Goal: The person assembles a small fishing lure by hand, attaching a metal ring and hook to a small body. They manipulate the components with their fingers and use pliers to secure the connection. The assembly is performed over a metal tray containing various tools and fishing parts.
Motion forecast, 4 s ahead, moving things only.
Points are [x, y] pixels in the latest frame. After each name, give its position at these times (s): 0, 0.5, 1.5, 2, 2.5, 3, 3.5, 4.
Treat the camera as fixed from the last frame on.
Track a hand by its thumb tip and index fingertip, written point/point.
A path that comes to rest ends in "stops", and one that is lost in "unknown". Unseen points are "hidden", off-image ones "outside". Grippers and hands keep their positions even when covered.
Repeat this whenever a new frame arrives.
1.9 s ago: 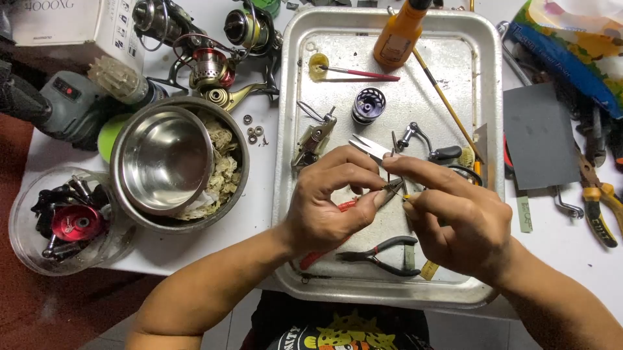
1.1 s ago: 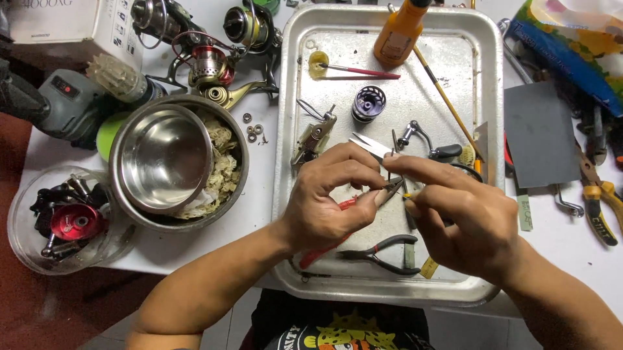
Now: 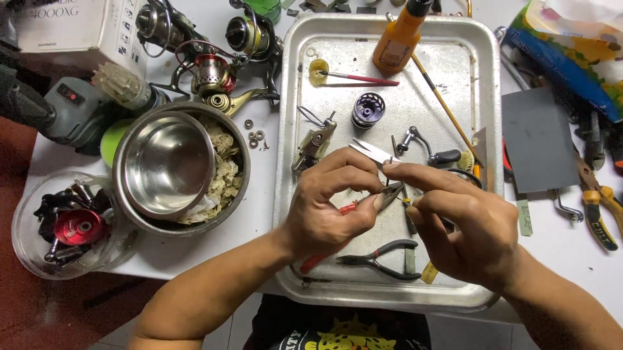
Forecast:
small metal part with shaft: [386, 187] [388, 187] [392, 195] [389, 190] [386, 183] [386, 183] [389, 189] [397, 205]
left hand: [378, 197]/[382, 193] [378, 196]/[383, 191] [384, 205]/[390, 203] [380, 200]/[387, 198] [379, 190]/[381, 192] [378, 190]/[382, 193] [383, 197]/[387, 197] [386, 213]/[394, 209]
right hand: [419, 212]/[421, 207] [421, 217]/[428, 209] [407, 201]/[411, 196] [412, 199]/[416, 195] [418, 202]/[422, 197] [424, 204]/[427, 199] [422, 199]/[427, 191] [408, 192]/[413, 182]

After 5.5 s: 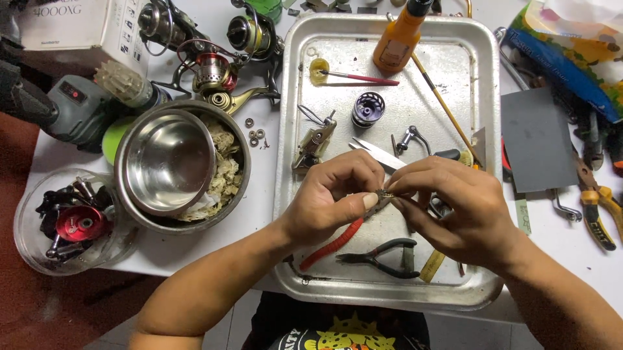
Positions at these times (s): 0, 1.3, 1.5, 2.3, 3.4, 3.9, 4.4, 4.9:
small metal part with shaft: [383, 195] [383, 189] [384, 190] [390, 216] [389, 207] stops
thin wire-like pin: hidden [395, 192] [397, 192] [400, 209] [399, 205] [406, 208] [400, 207] [407, 209]
left hand: [372, 201]/[370, 203] [373, 198]/[374, 202] [373, 198]/[374, 202] [381, 219]/[385, 220] [379, 212]/[374, 215] [382, 211]/[384, 216] stops
right hand: [393, 204]/[394, 190] [404, 203]/[406, 195] [407, 197]/[411, 191] [409, 209]/[412, 207] [408, 207]/[414, 203] [421, 211]/[425, 209] [414, 209]/[419, 209] [421, 211]/[427, 211]

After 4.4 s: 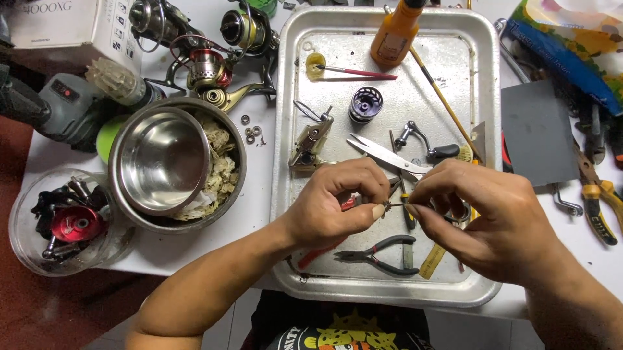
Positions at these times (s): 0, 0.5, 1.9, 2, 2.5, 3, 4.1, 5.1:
small metal part with shaft: [386, 205] [387, 206] [383, 200] [384, 201] [383, 196] [386, 199] [382, 201] [386, 186]
thin wire-like pin: [398, 204] [405, 206] [397, 199] [397, 199] [393, 197] [401, 198] [399, 200] [401, 180]
left hand: [381, 211]/[379, 213] [379, 212]/[379, 215] [378, 206]/[369, 210] [375, 208]/[369, 212] [374, 205]/[373, 209] [376, 203]/[379, 208] [376, 207]/[378, 209] [381, 194]/[377, 198]
right hand: [413, 206]/[417, 207] [419, 208]/[425, 209] [409, 206]/[416, 204] [408, 209]/[416, 205] [400, 204]/[410, 205] [413, 202]/[418, 202] [411, 202]/[416, 202] [397, 191]/[388, 183]

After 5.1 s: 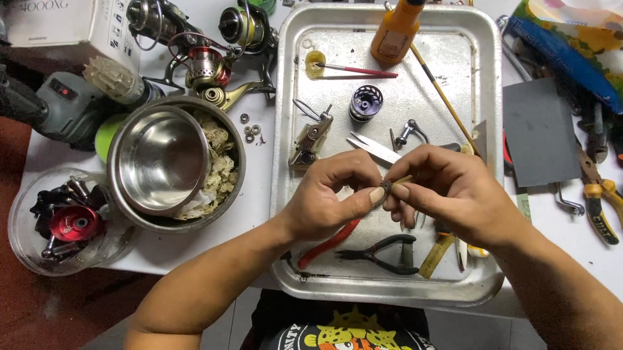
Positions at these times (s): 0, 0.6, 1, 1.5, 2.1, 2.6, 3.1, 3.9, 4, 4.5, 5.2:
small metal part with shaft: [386, 186] [390, 186] [387, 188] [386, 183] [381, 176] [390, 183] [393, 186] [383, 176] [383, 186] [388, 207] [380, 179]
thin wire-like pin: [401, 180] hidden hidden hidden [404, 173] [403, 172] [403, 180] [403, 171] [404, 172] [412, 166] [415, 169]
left hand: [381, 194]/[377, 199] [384, 192]/[381, 201] [383, 193]/[382, 199] [379, 184]/[377, 189] [370, 183]/[369, 185] [385, 191]/[384, 194] [387, 194]/[385, 194] [377, 181]/[375, 179] [374, 193]/[374, 190] [385, 213]/[389, 205] [370, 186]/[376, 182]
right hand: [397, 192]/[388, 183] [396, 185]/[392, 192] [395, 190]/[393, 192] [402, 188]/[395, 178] [402, 194]/[397, 187] [400, 191]/[397, 185] [398, 195]/[399, 191] [412, 190]/[399, 180] [410, 188]/[400, 185] [411, 187]/[403, 193] [418, 184]/[406, 176]

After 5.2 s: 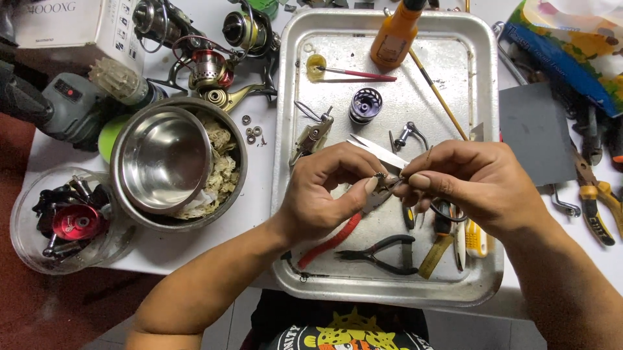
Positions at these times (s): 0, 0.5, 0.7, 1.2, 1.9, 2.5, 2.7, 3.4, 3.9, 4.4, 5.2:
thin wire-like pin: [414, 168] [420, 176] [408, 183] [407, 188] [393, 177] [393, 177] [392, 176] [393, 172] hidden hidden hidden
right hand: [417, 182]/[406, 175] [421, 188]/[411, 182] [409, 199]/[401, 191] [404, 202]/[401, 195] [401, 190]/[402, 186] [401, 190]/[401, 179] [402, 186]/[401, 182] [396, 185]/[404, 177] [386, 186]/[402, 183] [386, 189]/[395, 180] [398, 189]/[398, 178]

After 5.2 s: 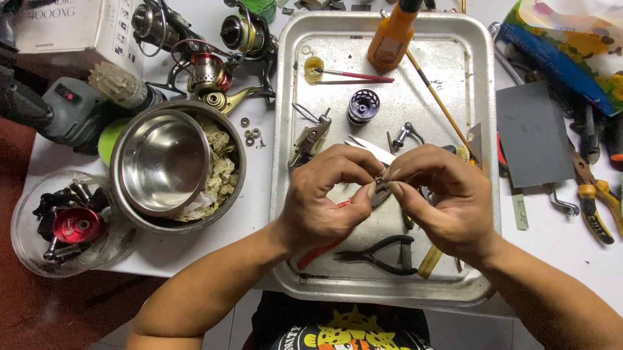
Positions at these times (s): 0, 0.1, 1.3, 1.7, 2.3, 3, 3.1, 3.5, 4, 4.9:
right hand: [395, 189]/[395, 178] [393, 191]/[395, 179] [389, 183]/[397, 178] [389, 191]/[398, 186] [389, 190]/[400, 185] [386, 191]/[395, 186] [386, 192]/[395, 187] [383, 195]/[395, 191] [383, 193]/[393, 191] [385, 186]/[391, 181]

